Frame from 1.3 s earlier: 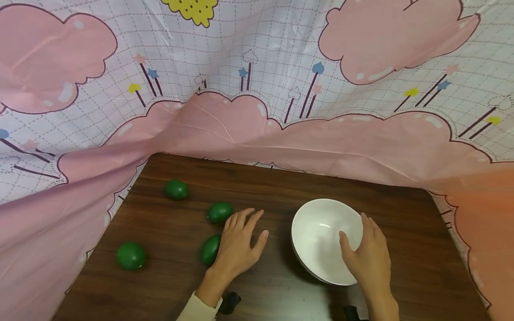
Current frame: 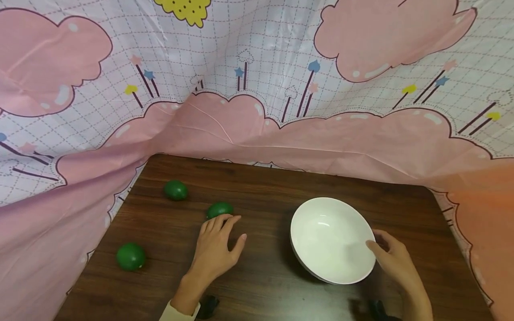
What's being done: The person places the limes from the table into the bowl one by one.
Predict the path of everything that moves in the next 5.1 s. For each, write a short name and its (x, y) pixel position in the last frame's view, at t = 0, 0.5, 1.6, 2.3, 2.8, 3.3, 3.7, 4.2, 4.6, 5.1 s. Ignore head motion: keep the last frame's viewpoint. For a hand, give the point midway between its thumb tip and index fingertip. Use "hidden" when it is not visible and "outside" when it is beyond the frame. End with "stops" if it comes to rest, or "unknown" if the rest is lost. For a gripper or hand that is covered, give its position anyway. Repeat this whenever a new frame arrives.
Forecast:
green lime: (212, 250) (212, 250) (214, 251) (213, 251) (216, 248) (222, 242) (227, 242) (232, 238) (235, 235) (237, 232)
left hand: (247, 225) (237, 233) (228, 244) (226, 243) (229, 241) (236, 237) (241, 236) (245, 232) (248, 229) (250, 227)

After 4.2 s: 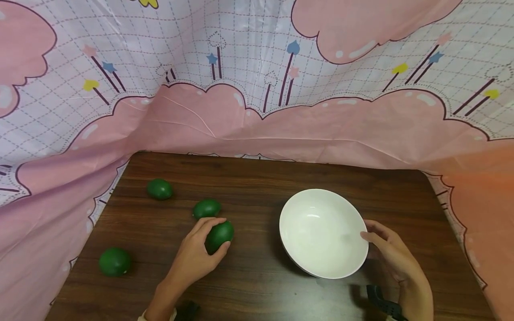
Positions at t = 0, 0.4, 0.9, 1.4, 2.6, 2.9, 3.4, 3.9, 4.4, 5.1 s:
green lime: (218, 237) (222, 234) (223, 232) (225, 230) (231, 232) (232, 232) (235, 231) (239, 231) (242, 232) (247, 231)
left hand: (232, 230) (235, 228) (236, 225) (238, 225) (243, 227) (244, 227) (247, 226) (251, 226) (255, 228) (258, 228)

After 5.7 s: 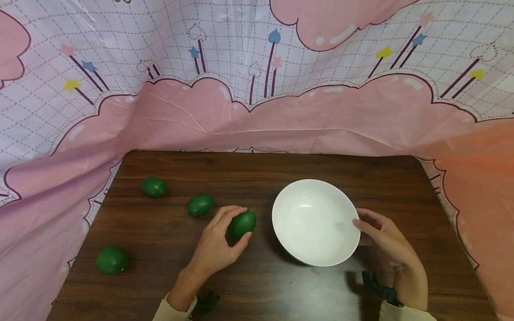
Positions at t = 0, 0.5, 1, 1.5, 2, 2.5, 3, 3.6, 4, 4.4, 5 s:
green lime: (242, 225) (244, 223) (246, 222) (246, 222) (247, 220) (250, 220) (252, 220) (254, 217) (259, 217) (267, 214) (283, 214)

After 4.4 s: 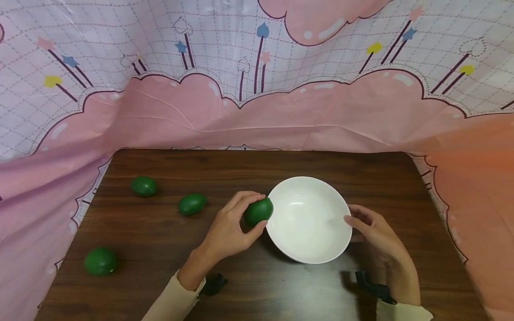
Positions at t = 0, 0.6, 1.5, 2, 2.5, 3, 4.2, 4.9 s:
green lime: (259, 212) (275, 212) (288, 215) (292, 217) (294, 221) (295, 222) (296, 236) (296, 236)
left hand: (269, 210) (285, 211) (299, 215) (302, 217) (306, 220) (304, 221) (290, 210) (271, 201)

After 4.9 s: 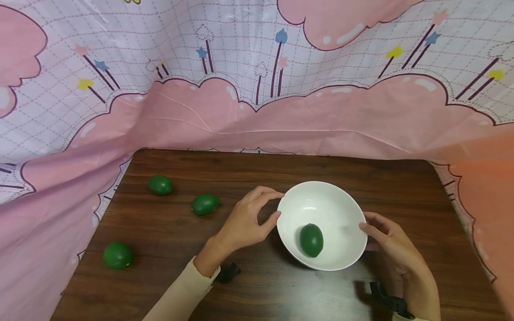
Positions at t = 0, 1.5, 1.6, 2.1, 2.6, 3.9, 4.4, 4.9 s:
left hand: (284, 204) (267, 204) (266, 204) (261, 204) (252, 201) (238, 201) (234, 199) (228, 198)

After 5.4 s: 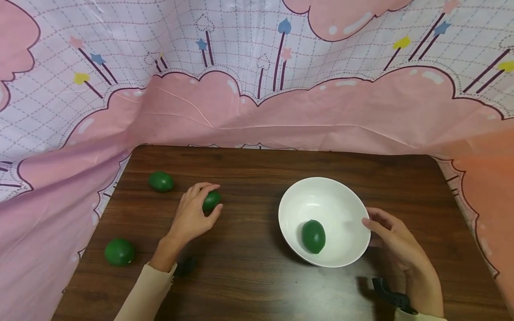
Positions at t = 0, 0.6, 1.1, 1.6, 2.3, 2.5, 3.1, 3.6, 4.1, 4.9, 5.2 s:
green lime: (210, 201) (208, 202) (208, 203) (208, 204) (208, 205) (208, 205) (212, 205) (216, 208) (219, 206) (226, 209) (229, 209)
left hand: (225, 196) (219, 199) (218, 199) (218, 199) (218, 201) (218, 201) (222, 202) (225, 204) (227, 202) (232, 204) (235, 203)

